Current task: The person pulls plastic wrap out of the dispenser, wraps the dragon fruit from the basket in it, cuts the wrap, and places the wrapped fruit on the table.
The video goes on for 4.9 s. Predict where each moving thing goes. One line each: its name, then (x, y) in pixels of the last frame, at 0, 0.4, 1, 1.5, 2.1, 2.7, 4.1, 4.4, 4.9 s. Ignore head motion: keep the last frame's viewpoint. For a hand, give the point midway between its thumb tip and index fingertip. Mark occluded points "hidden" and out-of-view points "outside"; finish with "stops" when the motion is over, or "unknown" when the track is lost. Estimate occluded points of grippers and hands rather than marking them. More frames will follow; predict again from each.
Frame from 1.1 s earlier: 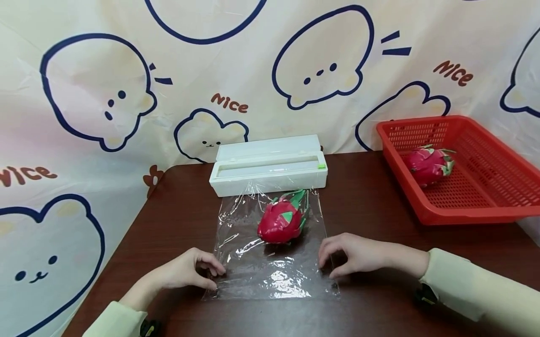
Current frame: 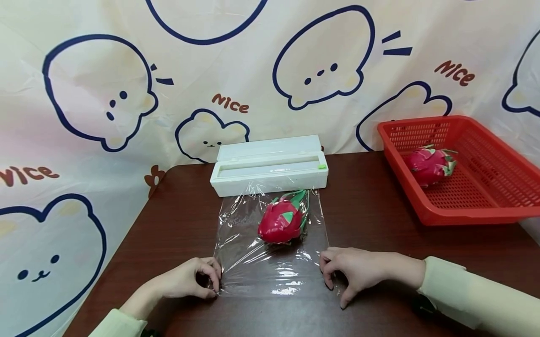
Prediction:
clear plastic wrap sheet: (272, 246) (272, 246) (271, 240) (269, 230) (268, 216) (272, 215) stops
left hand: (211, 295) (212, 299) (208, 289) (201, 263) (219, 212) (248, 194) (273, 206) stops
right hand: (331, 298) (331, 291) (328, 270) (322, 245) (302, 207) (287, 199) (288, 197) (284, 229) (282, 223)

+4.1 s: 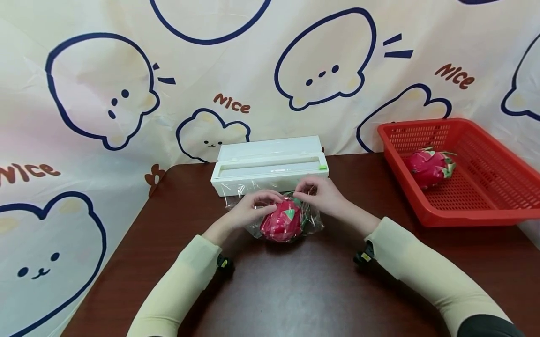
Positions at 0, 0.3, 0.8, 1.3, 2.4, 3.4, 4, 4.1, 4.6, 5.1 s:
pink dragon fruit: (283, 220) (282, 220) (281, 219) (282, 218) (278, 217) (277, 215) (276, 214) (276, 214) (272, 211) (270, 206)
left hand: (273, 205) (274, 205) (274, 205) (277, 208) (266, 202) (268, 216) (260, 213) (261, 212) (256, 205) (254, 198)
right hand: (288, 197) (285, 229) (282, 223) (285, 212) (279, 210) (277, 203) (307, 205) (307, 209) (292, 199) (288, 190)

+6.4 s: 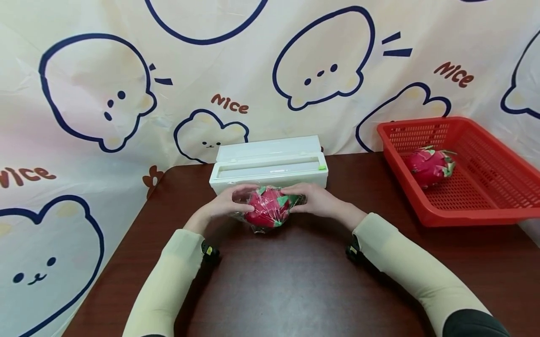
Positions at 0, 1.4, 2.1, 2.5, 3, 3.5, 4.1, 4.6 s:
left hand: (251, 196) (255, 198) (249, 193) (262, 189) (260, 184) (231, 208) stops
right hand: (280, 202) (276, 190) (279, 187) stops

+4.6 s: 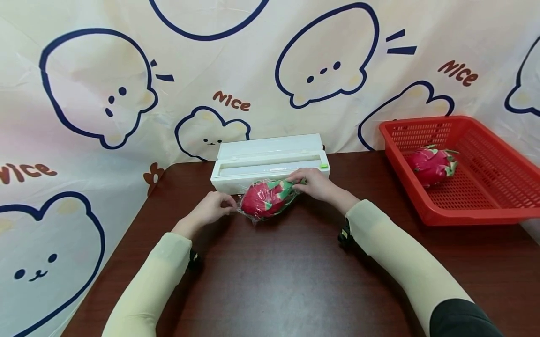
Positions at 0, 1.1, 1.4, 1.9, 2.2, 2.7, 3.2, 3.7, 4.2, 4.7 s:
left hand: (230, 210) (250, 205) (254, 203) (253, 202) (253, 203) (250, 178) (278, 154) (293, 157) (303, 157) (310, 160)

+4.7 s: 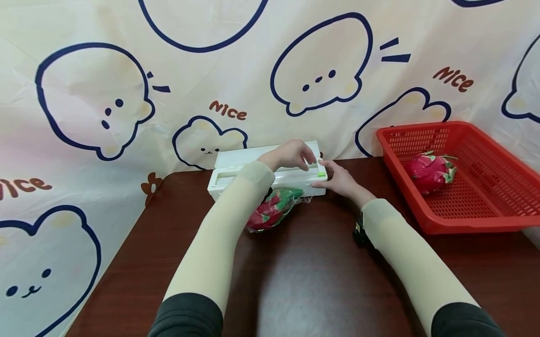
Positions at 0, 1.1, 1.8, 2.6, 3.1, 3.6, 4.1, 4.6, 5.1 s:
small green slide cutter: (321, 173) (319, 174) (305, 175) (303, 176) (297, 176) (275, 179) (266, 180) (244, 183) (236, 183)
left hand: (306, 167) (313, 174) (296, 177) (296, 177) (292, 177) (269, 179) (261, 181) (239, 184) (231, 185)

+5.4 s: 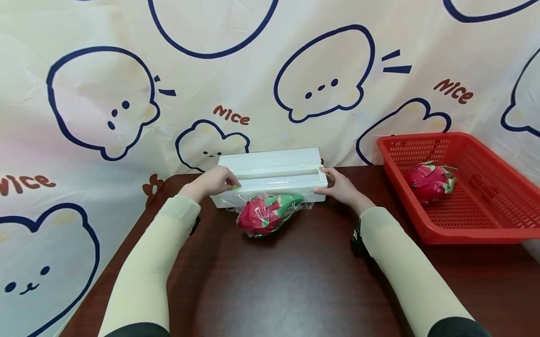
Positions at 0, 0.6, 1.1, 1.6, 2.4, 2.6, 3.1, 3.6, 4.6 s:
small green slide cutter: (235, 186) (214, 187) stops
left hand: (231, 189) (209, 188) (210, 188) (215, 195) (227, 200) (229, 201) (239, 202) (245, 203) (256, 215)
right hand: (312, 178) (312, 178) (312, 178) (314, 181) (307, 192) (303, 194) (290, 198) (297, 201) (294, 203)

